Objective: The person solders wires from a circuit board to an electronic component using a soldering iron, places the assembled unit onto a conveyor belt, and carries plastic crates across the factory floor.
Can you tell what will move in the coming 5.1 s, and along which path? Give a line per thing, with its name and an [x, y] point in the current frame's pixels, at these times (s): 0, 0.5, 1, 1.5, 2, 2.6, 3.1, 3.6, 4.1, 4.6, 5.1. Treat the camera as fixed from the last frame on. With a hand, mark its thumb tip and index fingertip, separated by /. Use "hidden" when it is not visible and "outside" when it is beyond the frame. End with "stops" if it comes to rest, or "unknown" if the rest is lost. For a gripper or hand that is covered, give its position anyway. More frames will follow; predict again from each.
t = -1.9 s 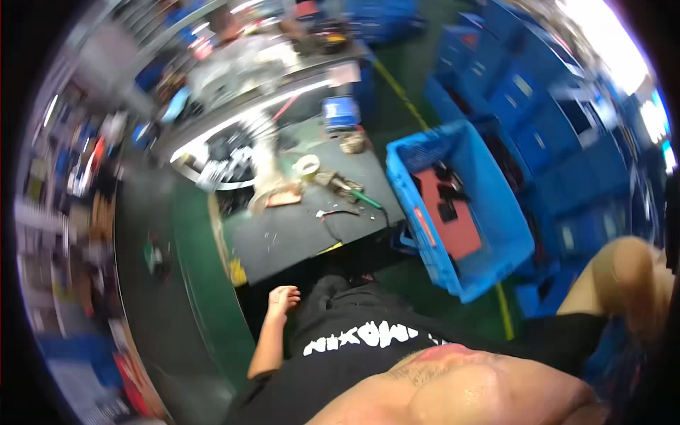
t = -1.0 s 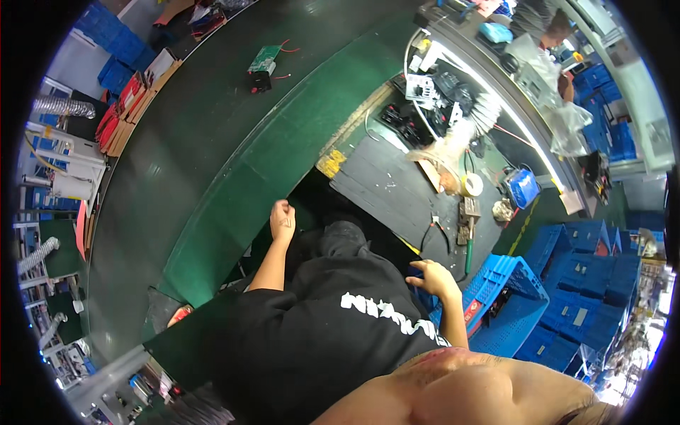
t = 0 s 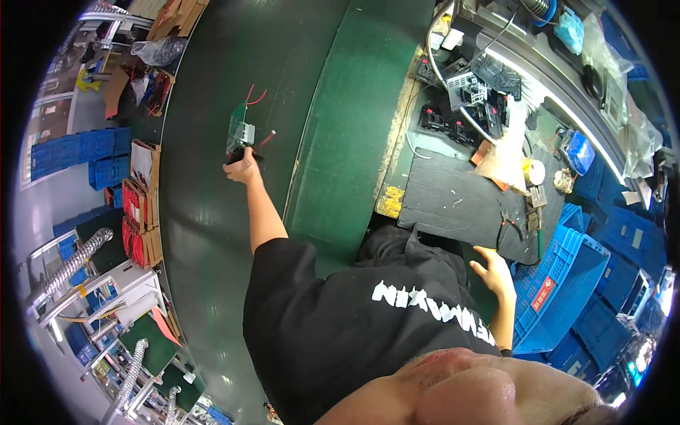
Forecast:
green circuit board with red wires: [240, 134] [327, 178] [396, 195] [369, 181] [394, 192] stops
black socket panel: [464, 89] [464, 89] [464, 89] [464, 89] [464, 89] [464, 89] [464, 89] [450, 79] [461, 178] [464, 184] [466, 183]
left hand: [249, 146]/[223, 166] [275, 184]/[280, 191] [333, 178]/[337, 198] [283, 167]/[290, 183] [329, 221]/[304, 222] [337, 217]/[315, 215] [434, 156]/[426, 138] [427, 75]/[419, 70] [442, 160]/[441, 155] [440, 161]/[443, 145] [427, 155]/[429, 145]
right hand: [473, 265]/[479, 248] [479, 259]/[484, 243] [485, 274]/[492, 261] [470, 286]/[471, 276] [416, 252]/[417, 242] [430, 226]/[436, 221] [440, 216]/[444, 209] [458, 257]/[459, 254] [463, 274]/[464, 268] [471, 274]/[471, 271] [459, 262]/[461, 255]

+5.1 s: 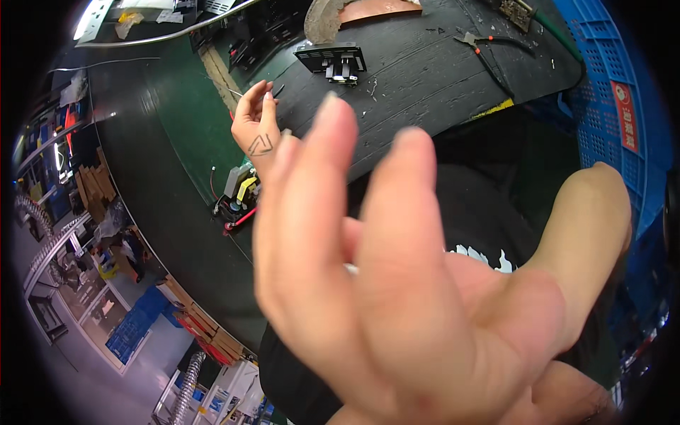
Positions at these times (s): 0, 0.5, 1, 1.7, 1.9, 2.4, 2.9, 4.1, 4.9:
green-handled soldering iron: [544, 21] [544, 21] [544, 21] [556, 30] [576, 57] [452, 112] [426, 107] [417, 102] [421, 103]
thin silver solder wire: [138, 58] [144, 56] [174, 65] [158, 110] [190, 110] [230, 96] [231, 99] hidden [230, 98]
left hand: [269, 92]/[263, 81] [245, 108]/[248, 97] [251, 102]/[247, 96] [248, 101]/[246, 96] [314, 120]/[314, 105] [349, 119]/[348, 114] [349, 113]/[346, 111] unknown
right hand: [383, 208]/[365, 194] [532, 110]/[534, 103] [554, 76]/[535, 62] [584, 45]/[568, 31] [604, 98]/[588, 73] [522, 148]/[496, 125] [500, 136]/[474, 119] [491, 129]/[465, 114] [495, 131]/[468, 116]

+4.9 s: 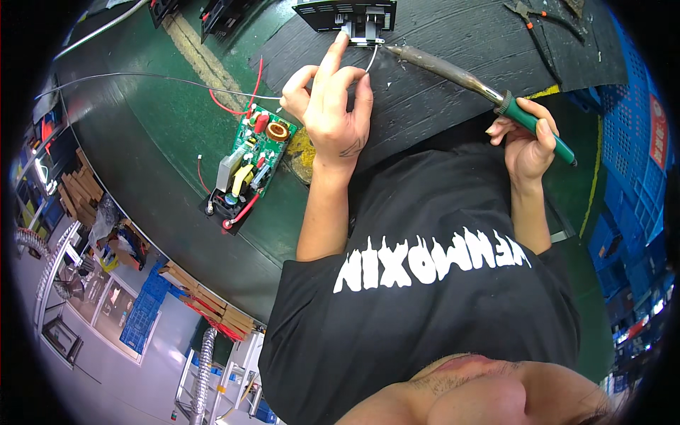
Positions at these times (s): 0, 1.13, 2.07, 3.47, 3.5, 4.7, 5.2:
green circuit board with red wires: [249, 166] [249, 166] [249, 166] [253, 163] [255, 162] [296, 156] [295, 154]
green-handled soldering iron: [488, 93] [488, 91] [489, 92] [517, 97] [517, 99] [524, 104] [509, 93]
thin silver solder wire: [200, 85] hidden [196, 87] [131, 117] stops
right hand: [544, 122]/[515, 97] [548, 122]/[516, 95] [546, 123]/[517, 97] [573, 130]/[548, 102] [572, 131]/[548, 103] [573, 132]/[548, 106] [564, 117]/[535, 93]

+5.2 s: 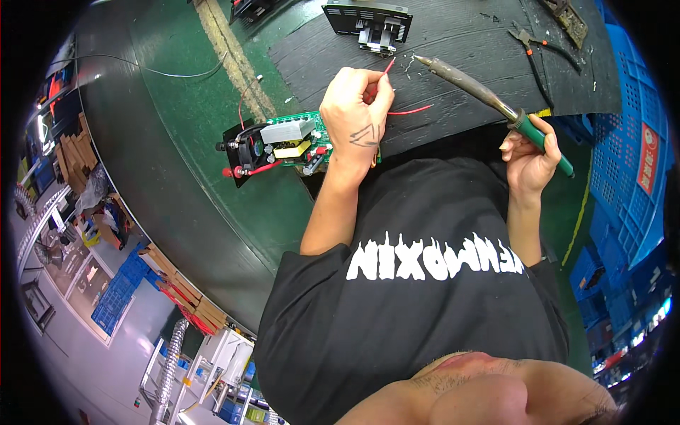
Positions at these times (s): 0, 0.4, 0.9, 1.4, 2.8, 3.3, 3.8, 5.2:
green-handled soldering iron: [503, 108] [496, 105] [507, 104] [509, 106] [490, 99] [490, 99] [490, 100] [497, 102]
left hand: [385, 80]/[381, 79] [383, 78]/[379, 78] [381, 95]/[375, 100] [381, 79]/[377, 80] [386, 77]/[383, 81] unknown
right hand: [553, 137]/[528, 113] [547, 129]/[520, 106] [559, 135]/[532, 110] [560, 136]/[534, 112] [540, 118]/[512, 99] [540, 119]/[512, 99] [540, 119]/[512, 99] [549, 125]/[521, 105]

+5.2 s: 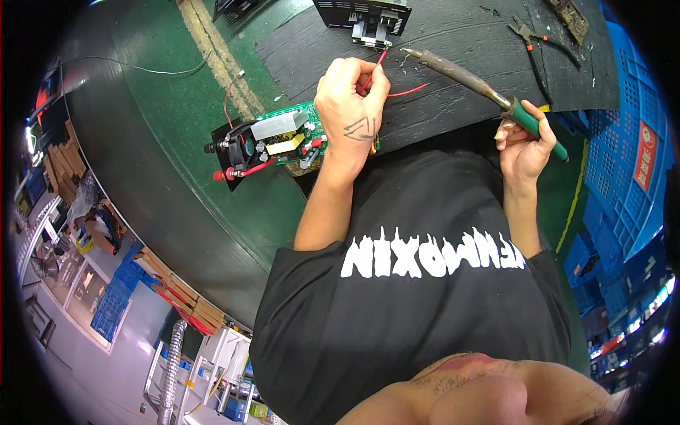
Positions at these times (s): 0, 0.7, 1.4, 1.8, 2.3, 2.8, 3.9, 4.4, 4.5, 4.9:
green-handled soldering iron: [495, 97] [516, 97] [519, 102] [515, 99] [500, 90] [491, 86] [488, 86] [487, 86] [489, 86] [494, 85]
left hand: [380, 70]/[374, 74] [412, 110]/[421, 94] [387, 66]/[386, 60] [378, 57]/[375, 52] [380, 54]/[377, 49] stops
right hand: [547, 122]/[520, 100] [563, 130]/[541, 106] [565, 134]/[544, 110] [564, 132]/[540, 108] [556, 120]/[526, 95] [548, 112]/[516, 87] [545, 112]/[514, 88] [543, 111]/[512, 87] [544, 111]/[513, 87] [550, 111]/[519, 88]

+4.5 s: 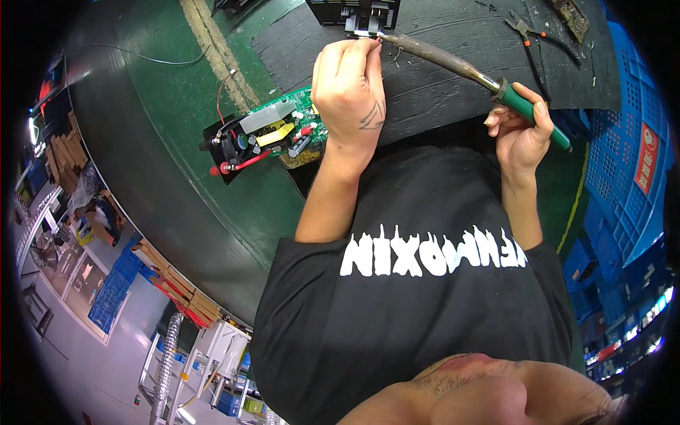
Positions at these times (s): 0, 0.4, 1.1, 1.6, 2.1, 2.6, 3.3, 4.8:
right hand: [541, 106]/[510, 82] [547, 106]/[516, 83] [543, 107]/[511, 82] [541, 106]/[510, 82] [539, 109]/[511, 85] [545, 115]/[515, 88] [541, 110]/[511, 86] [548, 124]/[519, 95]

